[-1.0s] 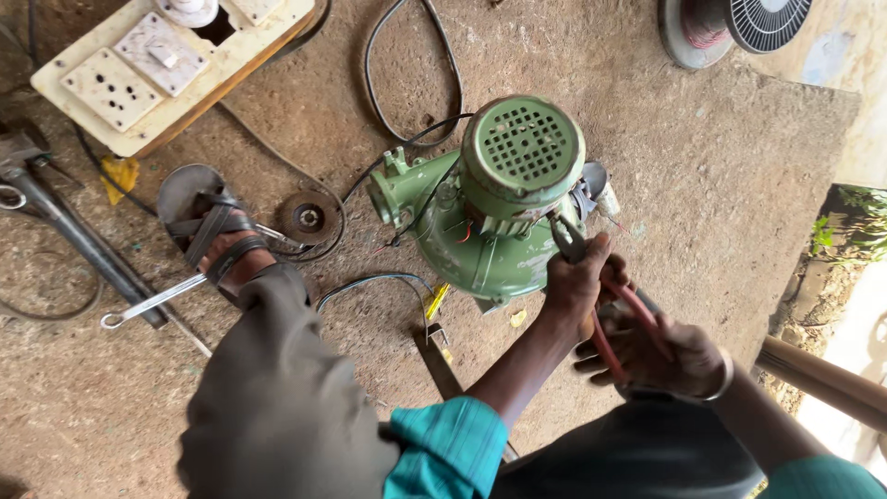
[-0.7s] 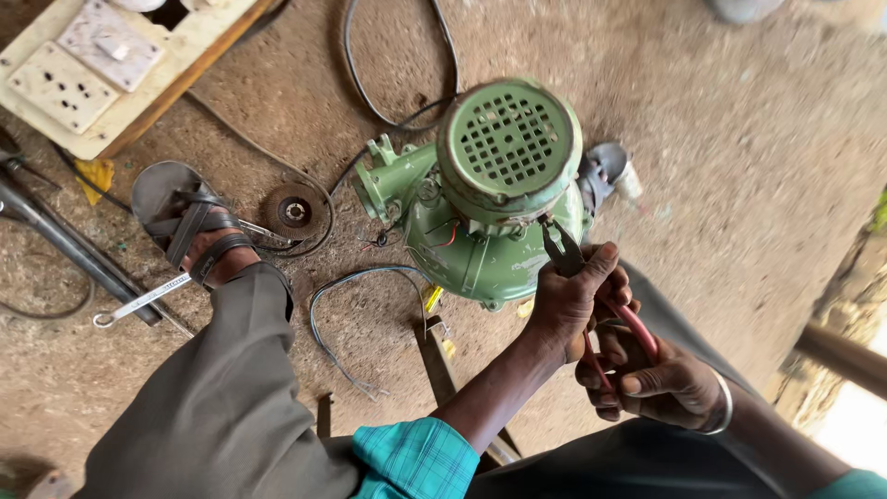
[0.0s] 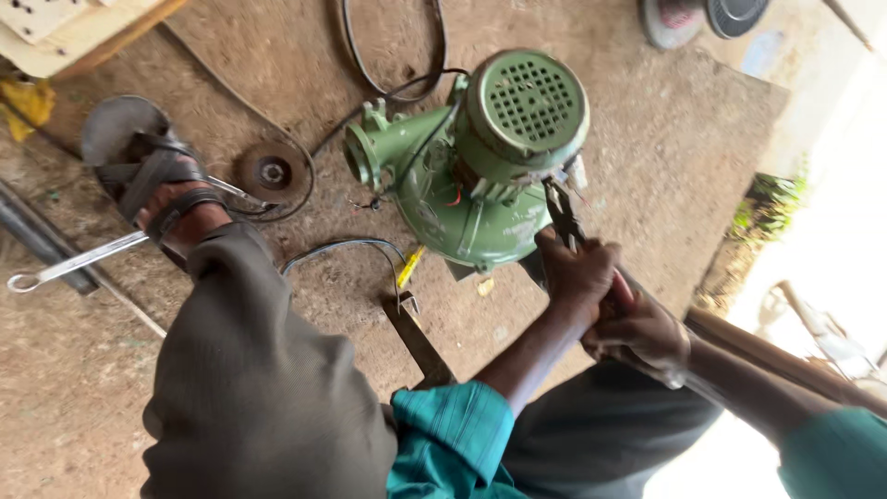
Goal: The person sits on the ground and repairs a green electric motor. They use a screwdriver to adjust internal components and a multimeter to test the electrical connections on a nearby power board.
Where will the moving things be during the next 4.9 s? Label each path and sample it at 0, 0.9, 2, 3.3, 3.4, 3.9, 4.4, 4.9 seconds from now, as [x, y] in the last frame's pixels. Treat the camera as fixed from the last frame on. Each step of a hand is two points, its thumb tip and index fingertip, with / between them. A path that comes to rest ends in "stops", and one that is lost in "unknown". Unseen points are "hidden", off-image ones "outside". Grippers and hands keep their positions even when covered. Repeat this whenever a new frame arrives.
red-handled pliers: [588, 256] [581, 259] [581, 246] [575, 246] [576, 243] [575, 266] [598, 235] [528, 226]
left hand: [614, 251]/[573, 226] [603, 223]/[597, 221] [604, 208]/[602, 209] [588, 206]/[585, 214] [593, 206]/[591, 217] [589, 221]/[578, 242] [525, 233]/[518, 236] [527, 191]/[509, 193]
right hand: [589, 333]/[583, 269] [602, 316]/[573, 276] [592, 312]/[619, 267] [578, 304]/[618, 265] [572, 306]/[612, 269] [585, 292]/[566, 301] [585, 270]/[572, 267] [518, 266]/[509, 252]

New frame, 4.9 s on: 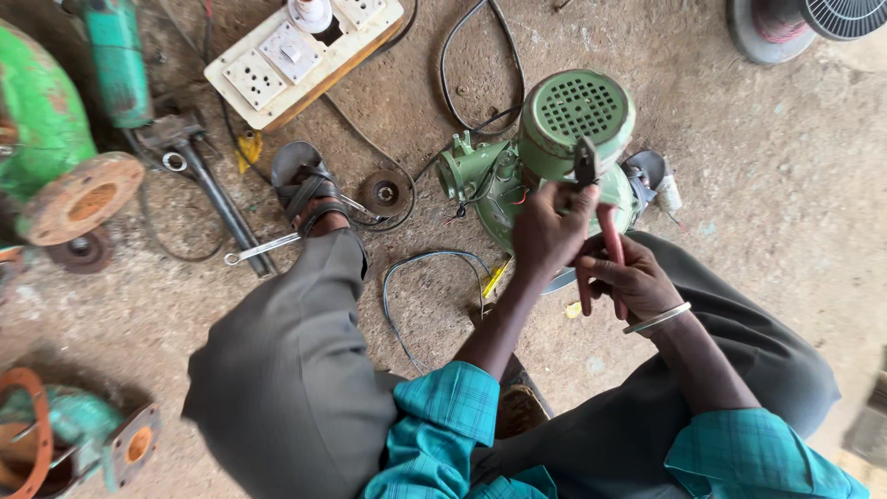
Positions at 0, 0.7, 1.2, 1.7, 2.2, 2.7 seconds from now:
red-handled pliers: [595, 222] [551, 198] [544, 195] [519, 157] [476, 117] [558, 79]
left hand: [588, 187]/[575, 193] [526, 175]/[520, 168] [529, 177]/[530, 165] [547, 170]/[533, 153] [543, 177]/[534, 157] [565, 175]/[518, 152]
right hand: [587, 260]/[579, 250] [559, 224]/[551, 215] [547, 215]/[542, 205] [517, 204]/[548, 151] [488, 142]/[522, 106] [598, 17]/[597, 40]

